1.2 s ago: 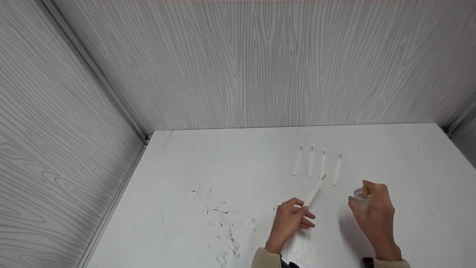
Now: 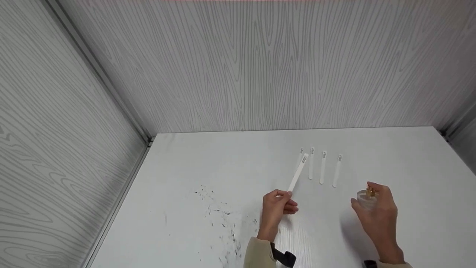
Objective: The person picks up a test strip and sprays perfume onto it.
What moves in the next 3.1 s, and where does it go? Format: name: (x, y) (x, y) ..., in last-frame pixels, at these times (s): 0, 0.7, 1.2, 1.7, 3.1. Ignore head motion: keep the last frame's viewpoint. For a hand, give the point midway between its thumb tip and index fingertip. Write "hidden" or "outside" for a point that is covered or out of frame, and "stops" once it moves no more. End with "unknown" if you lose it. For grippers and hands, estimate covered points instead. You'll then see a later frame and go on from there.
white paper test strip: (298, 173) (285, 157) (280, 154) (280, 163) (282, 163)
left hand: (289, 190) (277, 172) (274, 167) (274, 169) (272, 170)

